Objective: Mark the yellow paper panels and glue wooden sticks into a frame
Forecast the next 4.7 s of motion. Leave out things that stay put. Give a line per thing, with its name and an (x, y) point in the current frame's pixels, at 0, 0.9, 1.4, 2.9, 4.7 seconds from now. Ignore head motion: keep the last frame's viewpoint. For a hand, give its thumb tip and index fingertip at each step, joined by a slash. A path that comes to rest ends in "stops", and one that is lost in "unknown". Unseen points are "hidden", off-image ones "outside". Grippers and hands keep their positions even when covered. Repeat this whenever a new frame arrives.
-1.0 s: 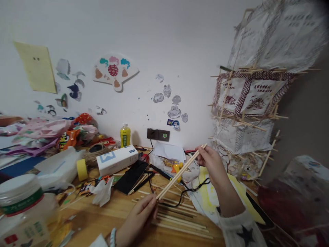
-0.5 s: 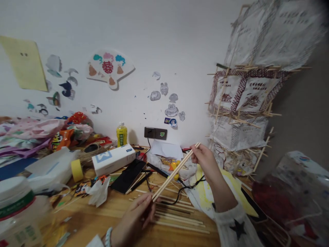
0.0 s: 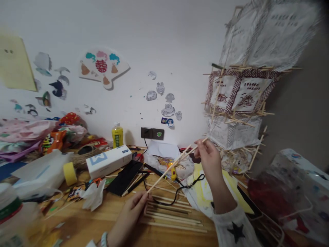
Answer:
wooden stick: (178, 166) (156, 165) (166, 173) (175, 184) (187, 152)
wooden stick: (170, 168) (148, 161) (164, 167) (174, 183) (186, 151)
left hand: (151, 195)/(152, 201) (144, 189)/(143, 205) (149, 196)/(150, 200) (157, 206)/(159, 213) (185, 155)/(182, 167)
right hand: (198, 141)/(194, 146) (143, 192)/(137, 186) (183, 150)/(194, 141) (200, 150)/(202, 152) (202, 140)/(191, 140)

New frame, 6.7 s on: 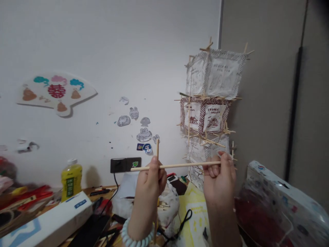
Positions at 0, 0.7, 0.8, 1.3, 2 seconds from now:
wooden stick: (177, 165) (198, 167) stops
wooden stick: (156, 185) (175, 162) (177, 162) (175, 164) (172, 164)
left hand: (158, 155)/(155, 179) (177, 160)/(183, 177) (177, 160)/(185, 179) (178, 161)/(182, 181) (179, 162)/(178, 182)
right hand: (222, 153)/(216, 155) (202, 155)/(193, 166) (201, 155)/(192, 166) (201, 156)/(192, 166) (202, 156)/(192, 170)

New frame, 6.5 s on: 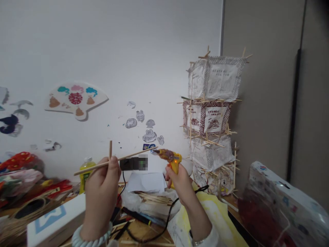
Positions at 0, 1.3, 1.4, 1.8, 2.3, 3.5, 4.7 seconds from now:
wooden stick: (117, 160) (138, 161) (138, 160) (122, 159) (116, 160) (126, 156) (123, 158)
wooden stick: (110, 163) (131, 162) (131, 161) (116, 163) (110, 163) (118, 184) (116, 182)
yellow hot glue gun: (172, 159) (170, 164) (168, 165) (180, 179) (181, 175) (200, 175) (201, 177)
left hand: (118, 158)/(118, 175) (135, 159)/(137, 172) (135, 158)/(137, 172) (120, 160)/(129, 161) (113, 159)/(121, 170) (120, 155)/(125, 163) (118, 156)/(123, 163)
right hand: (166, 166)/(168, 168) (163, 168)/(163, 169) (161, 171)/(160, 172) (183, 183)/(154, 192) (184, 182)/(158, 176) (197, 180)/(181, 160) (197, 184)/(179, 163)

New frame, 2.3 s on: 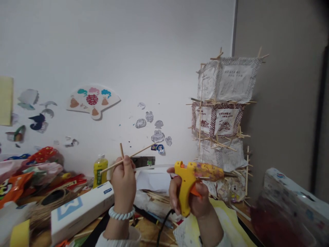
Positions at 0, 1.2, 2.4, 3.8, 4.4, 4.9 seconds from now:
wooden stick: (129, 158) (139, 155) (135, 156) (134, 156) (135, 157) (140, 157)
wooden stick: (124, 161) (132, 180) (130, 179) (128, 180) (130, 176) (134, 177)
yellow hot glue gun: (192, 176) (212, 177) (213, 180) (208, 178) (198, 170) (194, 167)
left hand: (127, 157)/(133, 167) (134, 154)/(138, 161) (131, 154)/(136, 161) (132, 154)/(137, 159) (134, 154)/(139, 159) (138, 154)/(142, 159)
right hand: (195, 183)/(169, 176) (209, 182)/(191, 162) (209, 186)/(190, 164) (202, 184)/(187, 163) (198, 176)/(184, 156) (191, 166)/(186, 153)

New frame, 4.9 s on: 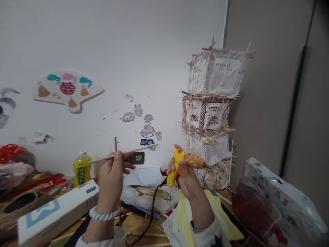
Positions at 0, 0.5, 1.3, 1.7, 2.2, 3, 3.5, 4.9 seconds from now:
wooden stick: (125, 153) (122, 151) (125, 150) (128, 150) (139, 154) (134, 154) (127, 154) (145, 156)
wooden stick: (118, 175) (116, 174) (121, 174) (122, 174) (133, 159) (129, 156) (122, 154) (141, 155)
yellow hot glue gun: (182, 161) (180, 157) (175, 158) (178, 159) (185, 159) (183, 160) (185, 161) (187, 158)
left hand: (122, 150)/(128, 155) (116, 151)/(124, 156) (118, 150)/(124, 156) (122, 150)/(129, 158) (136, 153)/(142, 160) (132, 155)/(135, 164) (128, 153)/(132, 165) (144, 155)/(147, 165)
right hand: (180, 160)/(175, 148) (179, 158)/(180, 148) (168, 165)/(176, 150) (175, 161)/(176, 150) (188, 159)/(171, 149) (184, 165)/(171, 154) (187, 166)/(172, 154) (187, 160)/(176, 151)

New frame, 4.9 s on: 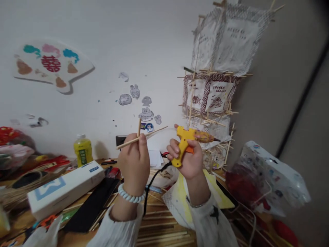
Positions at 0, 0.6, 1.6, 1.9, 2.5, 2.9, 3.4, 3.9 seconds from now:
wooden stick: (143, 137) (140, 136) (123, 147) (122, 146) (121, 145) stops
wooden stick: (138, 136) (136, 134) (120, 141) (119, 140) stops
yellow hot glue gun: (187, 139) (184, 139) (177, 138) stops
left hand: (142, 136)/(146, 146) (139, 135)/(142, 144) (126, 142)/(137, 146) (125, 141)/(135, 146) stops
right hand: (187, 141)/(176, 132) (182, 135)/(174, 136) (180, 135)/(174, 149) (179, 135)/(173, 150) stops

